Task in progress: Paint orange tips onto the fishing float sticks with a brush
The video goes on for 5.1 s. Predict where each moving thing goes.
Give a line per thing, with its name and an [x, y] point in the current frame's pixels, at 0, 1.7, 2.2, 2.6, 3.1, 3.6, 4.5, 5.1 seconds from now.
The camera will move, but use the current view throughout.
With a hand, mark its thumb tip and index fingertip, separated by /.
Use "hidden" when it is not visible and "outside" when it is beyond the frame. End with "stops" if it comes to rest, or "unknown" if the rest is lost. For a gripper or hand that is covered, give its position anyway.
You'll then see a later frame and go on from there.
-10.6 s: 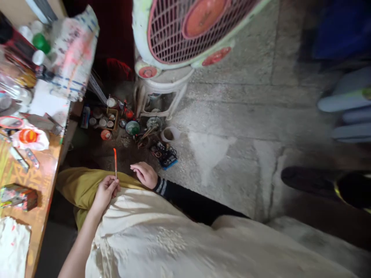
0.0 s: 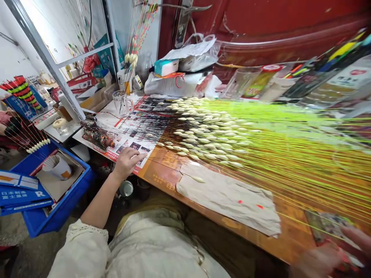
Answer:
fishing float with cream body and thin yellow stem: [198, 179] [190, 180] [192, 182] [192, 181] [197, 171] [207, 171] [215, 172] [211, 172]
left hand: [137, 158]/[147, 155] [150, 167]/[160, 160] [150, 161]/[149, 145] [165, 167]/[166, 160] [277, 209]/[297, 207] [284, 206]/[308, 207] [290, 205]/[307, 201] [285, 204]/[304, 204]

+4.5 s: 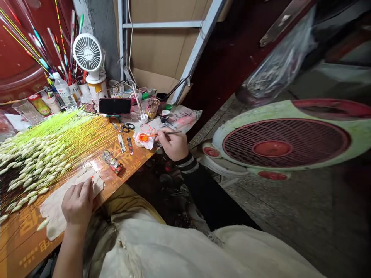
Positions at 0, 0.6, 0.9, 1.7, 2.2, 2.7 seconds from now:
right hand: [160, 132]/[156, 136] [151, 135]/[149, 138] [156, 137]/[153, 138] [165, 135]/[161, 138] [163, 134]/[158, 137] [162, 140]/[157, 139]

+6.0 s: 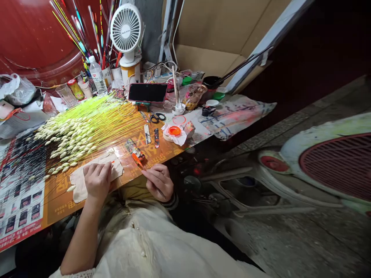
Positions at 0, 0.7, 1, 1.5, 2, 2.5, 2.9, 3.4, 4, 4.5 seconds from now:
orange-tipped paintbrush: [145, 170] [142, 168] [142, 168] [145, 170] [135, 173] [134, 172] [136, 173] [128, 177] [128, 177] [128, 180]
left hand: [111, 167]/[112, 163] [112, 167]/[111, 165] [111, 167]/[111, 165] [111, 167]/[111, 164] [112, 168]/[112, 166] [112, 168]/[113, 166] [112, 168]/[112, 165] [112, 169]/[112, 167] [111, 170]/[112, 167] [101, 175]/[102, 172]
right hand: [144, 179]/[140, 174] [144, 178]/[139, 171] [144, 178]/[140, 171] [146, 177]/[143, 170] [140, 183]/[134, 176] [139, 183]/[133, 175] [141, 182]/[135, 175] [134, 190]/[127, 182] [133, 187]/[127, 180] [134, 190]/[127, 185]

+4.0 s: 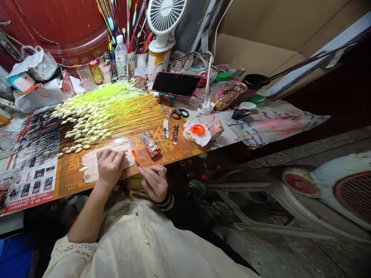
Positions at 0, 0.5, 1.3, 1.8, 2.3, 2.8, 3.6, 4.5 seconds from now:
orange-tipped paintbrush: [141, 166] [141, 169] [133, 170] [134, 170] [126, 175] [126, 174] [119, 177] [118, 180]
fishing float with cream body and thin yellow stem: [83, 168] [82, 169] [78, 171] [78, 170] [78, 172] [78, 172] [78, 173] [74, 175]
left hand: [124, 156]/[125, 154] [114, 160]/[115, 157] [103, 166]/[105, 161] [104, 166]/[104, 161] [103, 167]/[105, 162] [103, 167]/[104, 163] [102, 168]/[103, 163] [97, 169]/[98, 164]
right hand: [144, 177]/[140, 168] [145, 180]/[140, 173] [137, 181]/[131, 174] [138, 181]/[133, 173] [130, 186]/[124, 179] [131, 184]/[124, 177] [125, 188]/[117, 182] [123, 190]/[116, 185]

